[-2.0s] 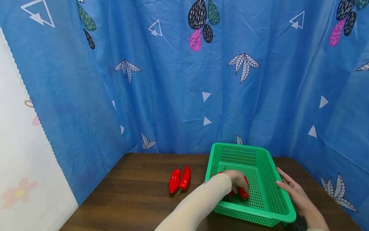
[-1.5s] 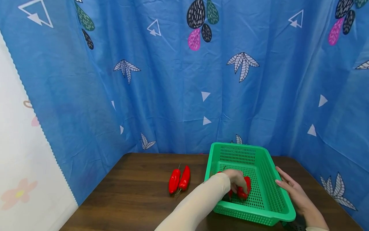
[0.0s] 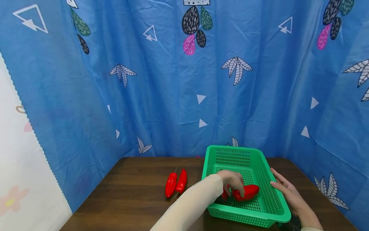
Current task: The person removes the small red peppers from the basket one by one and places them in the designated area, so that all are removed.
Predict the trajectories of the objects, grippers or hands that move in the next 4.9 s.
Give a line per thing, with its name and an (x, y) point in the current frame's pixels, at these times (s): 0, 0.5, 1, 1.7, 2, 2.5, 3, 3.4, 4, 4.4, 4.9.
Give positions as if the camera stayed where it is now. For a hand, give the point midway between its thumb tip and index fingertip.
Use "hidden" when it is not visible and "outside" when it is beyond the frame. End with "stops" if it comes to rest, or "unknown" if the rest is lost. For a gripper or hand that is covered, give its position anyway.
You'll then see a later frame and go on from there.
red pepper: (247, 192) (243, 185) (238, 175) (224, 164) (219, 161) (209, 158) (198, 157) (191, 159) (184, 161) (180, 165) (176, 174)
left hand: (246, 197) (240, 189) (236, 180) (222, 168) (217, 163) (205, 160) (195, 160) (188, 161) (178, 163) (173, 166) (167, 168)

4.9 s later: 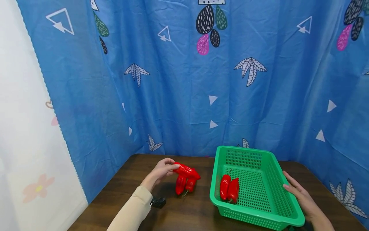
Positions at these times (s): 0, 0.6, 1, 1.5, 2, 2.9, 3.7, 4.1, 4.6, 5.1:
red pepper: (187, 171) (175, 172) (171, 173) (170, 176) (167, 177) (170, 180) stops
left hand: (177, 166) (168, 165) (164, 164) (162, 165) (166, 165) (172, 175) (173, 174) (172, 174) (170, 171) (189, 161)

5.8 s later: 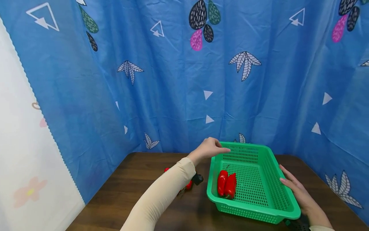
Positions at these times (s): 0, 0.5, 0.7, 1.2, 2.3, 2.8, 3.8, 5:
red pepper: (231, 185) (231, 185) (231, 185) (231, 185) (235, 190) (240, 193) (244, 178) (237, 159)
left hand: (223, 152) (239, 167) (239, 174) (240, 180) (240, 195) (246, 195) (251, 178) (241, 161)

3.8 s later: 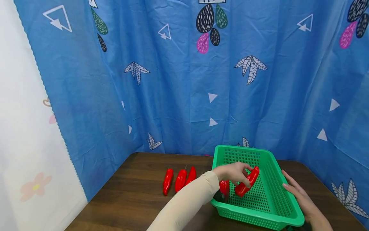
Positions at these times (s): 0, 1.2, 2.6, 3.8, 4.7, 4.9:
red pepper: (247, 182) (240, 162) (219, 156) (190, 157) (168, 161) (162, 164)
left hand: (254, 181) (244, 163) (216, 153) (186, 155) (162, 161) (157, 164)

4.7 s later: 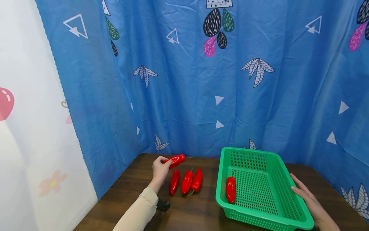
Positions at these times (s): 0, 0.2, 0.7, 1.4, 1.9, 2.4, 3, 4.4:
red pepper: (175, 162) (169, 164) (163, 170) (164, 176) (165, 179) stops
left hand: (169, 162) (164, 164) (157, 172) (158, 178) (161, 179) (161, 178) (160, 169) (230, 162)

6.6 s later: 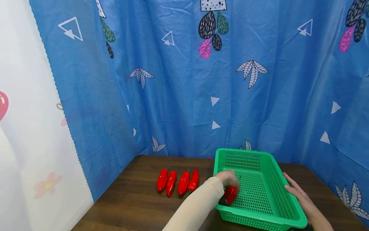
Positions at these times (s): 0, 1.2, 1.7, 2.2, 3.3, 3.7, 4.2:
red pepper: hidden (234, 195) (235, 195) (235, 195) (240, 195) (243, 193) (246, 189)

